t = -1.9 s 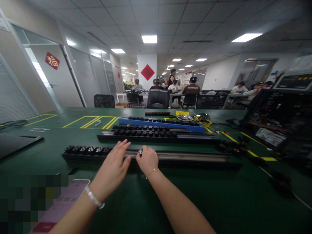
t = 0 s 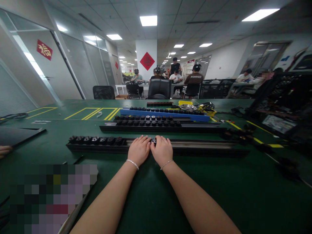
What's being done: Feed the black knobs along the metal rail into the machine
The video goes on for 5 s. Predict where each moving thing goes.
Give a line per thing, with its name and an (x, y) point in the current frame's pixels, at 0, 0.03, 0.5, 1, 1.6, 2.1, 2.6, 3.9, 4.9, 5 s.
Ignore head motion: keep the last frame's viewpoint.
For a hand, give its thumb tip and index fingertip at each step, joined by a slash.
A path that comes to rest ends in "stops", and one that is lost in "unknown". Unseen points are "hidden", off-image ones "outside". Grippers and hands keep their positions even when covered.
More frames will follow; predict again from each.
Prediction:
black knob: (154, 141) (154, 141) (155, 141) (156, 142) (162, 141) (164, 141) (167, 141) (170, 141) stops
left hand: (149, 143)/(151, 139) (150, 143)/(151, 139) (151, 144)/(152, 139) (151, 144)/(153, 140) (154, 148)/(152, 149) stops
right hand: (154, 143)/(155, 139) (154, 143)/(155, 140) (154, 143)/(156, 140) (156, 143)/(158, 139) (161, 142)/(163, 141) (163, 142)/(165, 138) (166, 142)/(169, 137) (169, 142)/(171, 139) (171, 142)/(173, 139) (172, 142)/(174, 139)

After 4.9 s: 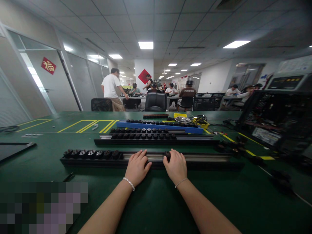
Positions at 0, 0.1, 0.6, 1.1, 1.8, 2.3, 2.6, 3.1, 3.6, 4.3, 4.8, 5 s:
black knob: (167, 155) (167, 155) (168, 155) (170, 155) (171, 155) (173, 155) (174, 155) (175, 155) (176, 156) (179, 155) (181, 155) (182, 155)
right hand: (167, 156)/(169, 152) (167, 156)/(169, 152) (168, 156)/(170, 153) (169, 156)/(172, 152) (170, 156)/(173, 152) (172, 156)/(173, 154) (173, 157)/(175, 152) (174, 157)/(175, 152) (176, 156)/(177, 152) (177, 156)/(179, 152) (179, 156)/(181, 152) (180, 156)/(183, 152)

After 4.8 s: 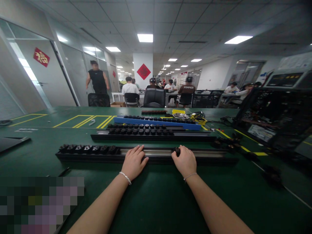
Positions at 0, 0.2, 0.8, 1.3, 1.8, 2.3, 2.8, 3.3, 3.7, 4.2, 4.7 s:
black knob: (177, 151) (179, 151) (179, 151) (182, 151) (184, 151) (184, 151) (185, 151) (188, 152) (188, 151) (191, 151) (192, 151)
right hand: (176, 152)/(178, 147) (177, 152)/(179, 147) (178, 152)/(180, 148) (180, 152)/(182, 148) (182, 152)/(184, 148) (183, 152)/(184, 149) (184, 152)/(186, 148) (185, 152)/(187, 148) (186, 152)/(189, 148) (189, 152)/(191, 149) (191, 152)/(192, 149)

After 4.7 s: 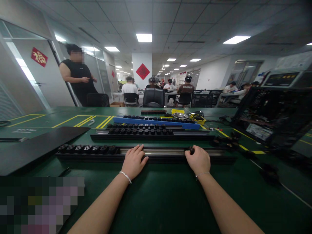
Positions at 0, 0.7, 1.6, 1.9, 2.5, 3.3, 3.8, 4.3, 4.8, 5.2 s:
black knob: (192, 150) (195, 150) (199, 151) (199, 151) (202, 151) (207, 151) (210, 151) (214, 151) (217, 152) (220, 152)
right hand: (190, 151)/(192, 148) (193, 151)/(194, 149) (196, 151)/(199, 147) (197, 152)/(198, 148) (200, 152)/(201, 148) (203, 151)/(206, 148) (206, 151)/(209, 149) (209, 151)/(212, 149) (212, 151)/(215, 150) (216, 151)/(219, 150)

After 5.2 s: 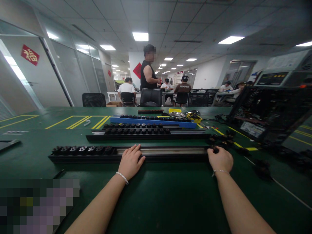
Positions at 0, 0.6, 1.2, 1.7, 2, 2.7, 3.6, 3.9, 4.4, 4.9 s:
black knob: (215, 150) (218, 150) (223, 151) (227, 150) (230, 150) (243, 154) stops
black knob: (111, 150) (111, 150) (111, 150) (111, 150) (111, 150) (111, 150) (111, 149) (113, 150) (117, 149) (119, 150)
left hand: (144, 157)/(142, 157) (144, 157)/(142, 157) (144, 157)/(142, 157) (144, 157)/(142, 157) (144, 157)/(142, 157) (141, 154)/(140, 152) (112, 149)/(107, 145) (115, 149)/(110, 144) (118, 148)/(113, 144) (121, 149)/(116, 145)
right hand: (211, 149)/(215, 148) (214, 149)/(217, 149) (219, 149)/(221, 149) (223, 149)/(225, 148) (226, 150)/(229, 148) (242, 157)/(248, 155) (204, 150)/(200, 146) stops

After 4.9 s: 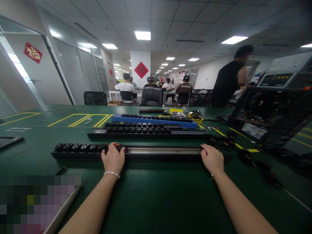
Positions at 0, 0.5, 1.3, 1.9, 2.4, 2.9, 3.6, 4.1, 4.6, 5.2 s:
black knob: (120, 148) (123, 148) (127, 149) (130, 149) (132, 149) (134, 149) (136, 149) (137, 149) (137, 149) (141, 149)
left hand: (122, 148)/(117, 144) (125, 148)/(120, 145) (129, 149)/(124, 149) (132, 149)/(127, 148) (133, 149)/(129, 148) (135, 150)/(130, 148) (136, 150)/(132, 149) (136, 150)/(133, 149) (137, 150)/(134, 149) (139, 151)/(137, 150)

